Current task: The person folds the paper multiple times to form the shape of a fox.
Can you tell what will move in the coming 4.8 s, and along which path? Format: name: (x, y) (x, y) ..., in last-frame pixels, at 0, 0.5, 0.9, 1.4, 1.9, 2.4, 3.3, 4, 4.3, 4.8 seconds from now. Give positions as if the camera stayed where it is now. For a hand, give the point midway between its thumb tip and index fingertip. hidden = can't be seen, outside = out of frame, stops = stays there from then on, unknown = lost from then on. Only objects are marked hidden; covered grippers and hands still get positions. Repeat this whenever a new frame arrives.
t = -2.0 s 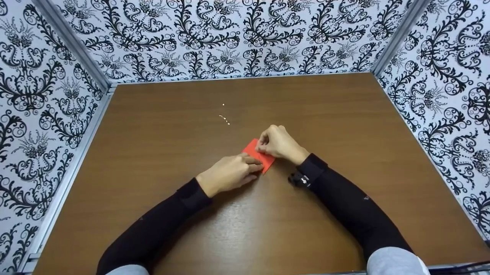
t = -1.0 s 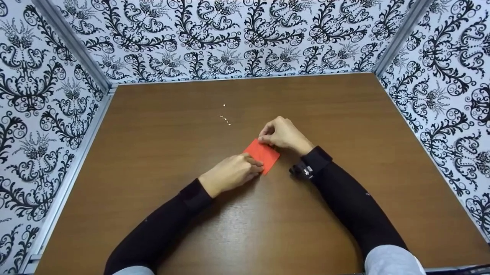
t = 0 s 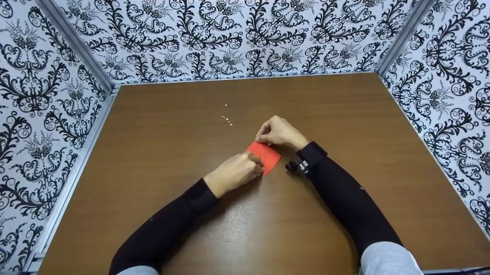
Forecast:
red folded origami paper: (262, 157) (262, 158) (262, 158) (262, 156) (263, 151) (262, 142) (258, 119) (258, 122) (255, 127) (259, 135)
left hand: (263, 176) (262, 177) (263, 177) (262, 177) (262, 168) (253, 152) (246, 137) (242, 129) stops
right hand: (258, 142) (258, 143) (259, 142) (261, 140) (263, 135) (264, 125) (264, 107) (264, 118) (263, 125) (263, 142)

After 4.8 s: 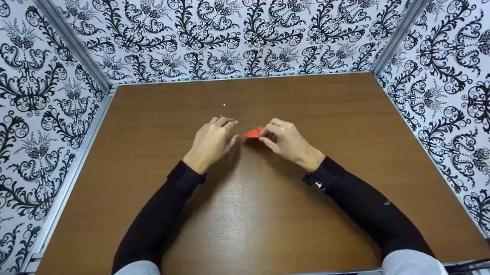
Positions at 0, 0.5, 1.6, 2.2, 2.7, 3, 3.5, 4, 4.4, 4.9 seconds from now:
left hand: (239, 130) (240, 133) (244, 137) (254, 154) (253, 160) stops
right hand: (261, 140) (263, 153) (264, 148) (269, 139) (267, 139) (266, 141) (261, 154) (261, 155) (266, 150) (275, 140)

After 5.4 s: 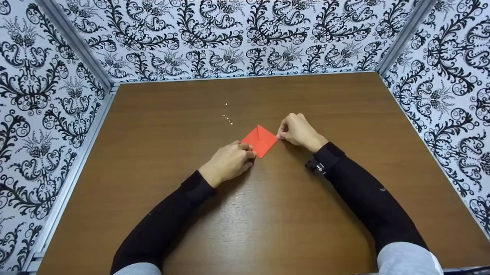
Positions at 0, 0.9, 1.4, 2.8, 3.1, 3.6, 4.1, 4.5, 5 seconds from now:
left hand: (253, 164) (254, 163) (255, 163) (258, 155) (252, 151) (240, 144) (237, 142) (235, 139) (230, 134)
right hand: (279, 138) (267, 149) stops

